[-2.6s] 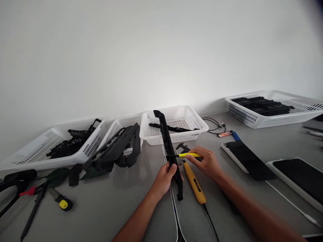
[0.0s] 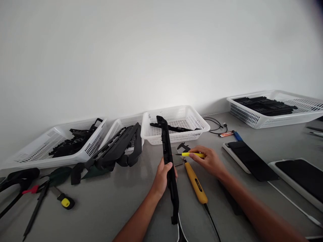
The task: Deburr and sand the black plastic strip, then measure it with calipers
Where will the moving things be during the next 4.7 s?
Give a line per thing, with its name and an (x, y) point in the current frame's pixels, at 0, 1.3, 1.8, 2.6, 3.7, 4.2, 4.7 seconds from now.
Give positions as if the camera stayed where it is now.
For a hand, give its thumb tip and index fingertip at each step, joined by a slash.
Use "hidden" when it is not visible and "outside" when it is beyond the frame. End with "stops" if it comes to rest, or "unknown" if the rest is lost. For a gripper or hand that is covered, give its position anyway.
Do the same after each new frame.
long black plastic strip: (169, 165) (174, 168) (174, 167) (171, 168) (171, 175) (172, 179) (173, 181)
left hand: (172, 161)/(174, 158) (175, 159)/(178, 166) (175, 159)/(178, 166) (170, 156)/(175, 165) (169, 157)/(174, 164) (173, 159)/(175, 168) (175, 160)/(179, 169)
right hand: (189, 153)/(188, 154) (184, 158)/(181, 159) (186, 156)/(184, 159) (188, 156)/(186, 159) (187, 157)/(185, 160) (188, 156)/(186, 159) (189, 154)/(187, 158)

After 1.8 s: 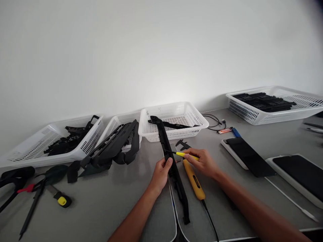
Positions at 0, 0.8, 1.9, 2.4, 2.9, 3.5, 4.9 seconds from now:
long black plastic strip: (172, 165) (169, 166) (169, 172) (170, 177) (171, 178) (172, 182) hidden
left hand: (173, 157)/(176, 163) (168, 154)/(173, 162) (166, 154)/(172, 161) (170, 156)/(173, 165) (173, 158)/(177, 166) (177, 162)/(180, 165) unknown
right hand: (184, 154)/(182, 156) (186, 153)/(184, 156) (185, 154)/(184, 157) (186, 153)/(184, 156) (187, 152)/(185, 156) (186, 153)/(185, 158) (185, 157)/(187, 163)

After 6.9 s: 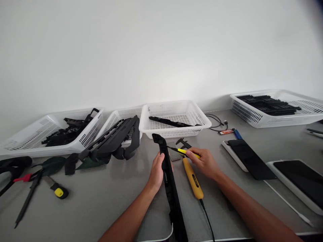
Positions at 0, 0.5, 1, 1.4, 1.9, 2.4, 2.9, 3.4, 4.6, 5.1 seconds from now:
long black plastic strip: (172, 190) (171, 190) (171, 190) (169, 189) (171, 191) (172, 193) (173, 193) (174, 196) (176, 198) (177, 198)
yellow-handled deburring knife: (185, 152) (184, 154) (189, 151) (190, 148) (188, 154) (188, 151) (188, 153) (189, 153) (188, 153) (187, 155)
left hand: (164, 151)/(169, 157) (164, 151)/(168, 159) (165, 153)/(170, 158) (169, 155)/(174, 155) (170, 156)/(174, 155) (175, 162)/(178, 158) (177, 162)/(178, 159) (169, 154)/(172, 157) (175, 155)/(173, 165) (175, 156)/(173, 166)

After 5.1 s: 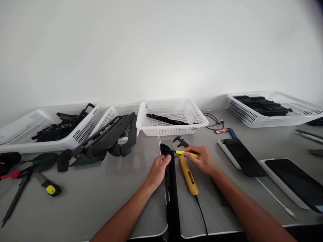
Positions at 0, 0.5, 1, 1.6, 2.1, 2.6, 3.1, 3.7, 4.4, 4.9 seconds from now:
long black plastic strip: (172, 195) (172, 195) (172, 195) (172, 195) (170, 194) (169, 194) (168, 194) (168, 185) (165, 182) (168, 181)
left hand: (172, 153)/(170, 163) (173, 155)/(169, 165) (172, 154)/(169, 165) (172, 155)/(171, 165) (167, 150)/(163, 161) (163, 148)/(168, 155) (160, 147)/(168, 152) (166, 151)/(170, 152) (165, 149)/(169, 152) (169, 152)/(172, 156)
right hand: (183, 151)/(182, 155) (184, 152)/(183, 155) (185, 149)/(186, 153) (185, 152)/(187, 158) (184, 150)/(187, 157) (185, 151)/(189, 157) (185, 151)/(186, 155) (184, 149)/(184, 153) (182, 154)/(183, 158) (183, 151)/(183, 154)

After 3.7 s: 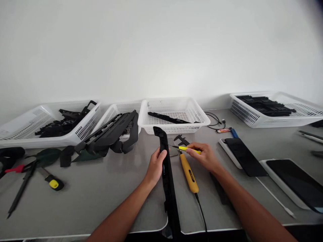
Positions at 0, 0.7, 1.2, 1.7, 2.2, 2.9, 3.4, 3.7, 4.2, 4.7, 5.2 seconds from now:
long black plastic strip: (169, 183) (166, 179) (169, 179) (168, 179) (167, 182) (165, 172) (166, 171) (165, 171) (165, 166) (164, 161) (165, 157)
yellow-handled deburring knife: (186, 149) (184, 154) (185, 148) (185, 148) (182, 155) (185, 147) (184, 152) (188, 143) (183, 152) (185, 151) (185, 149)
left hand: (167, 149)/(171, 150) (166, 147)/(170, 150) (170, 150)/(173, 154) (166, 148)/(173, 151) (155, 144)/(167, 148) (165, 146)/(173, 152) (168, 148)/(171, 155) (166, 148)/(170, 151) (160, 148)/(167, 147) (164, 148)/(170, 146) (165, 148)/(171, 149)
right hand: (185, 148)/(185, 151) (183, 152)/(184, 157) (184, 149)/(184, 153) (184, 148)/(184, 153) (181, 155)/(182, 159) (185, 148)/(184, 151) (183, 151)/(183, 155) (187, 144)/(187, 147) (182, 152)/(184, 157) (183, 150)/(184, 155) (185, 147)/(185, 153)

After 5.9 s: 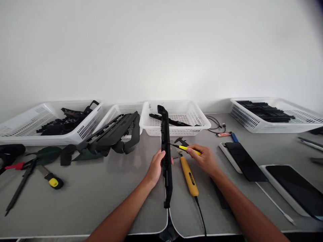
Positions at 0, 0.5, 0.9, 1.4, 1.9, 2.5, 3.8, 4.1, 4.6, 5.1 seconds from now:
long black plastic strip: (167, 154) (167, 151) (167, 149) (167, 146) (167, 146) (167, 146) (162, 141) (167, 137) (161, 136) (160, 135)
yellow-handled deburring knife: (186, 149) (186, 149) (186, 153) (186, 153) (186, 153) (187, 153) (184, 156) (184, 151) (182, 162) (182, 161)
left hand: (166, 150)/(172, 150) (164, 149)/(171, 158) (166, 149)/(173, 155) (165, 149)/(171, 151) (166, 148)/(172, 146) (167, 149)/(170, 145) (161, 145)/(162, 151) (164, 147)/(165, 155) (159, 145)/(164, 147) (159, 145)/(162, 149)
right hand: (186, 148)/(185, 153) (186, 149)/(185, 154) (185, 152)/(186, 158) (185, 152)/(185, 157) (186, 151)/(186, 158) (187, 151)/(187, 158) (182, 156)/(181, 161) (184, 151)/(181, 155) (181, 160)/(181, 165) (181, 161)/(181, 164)

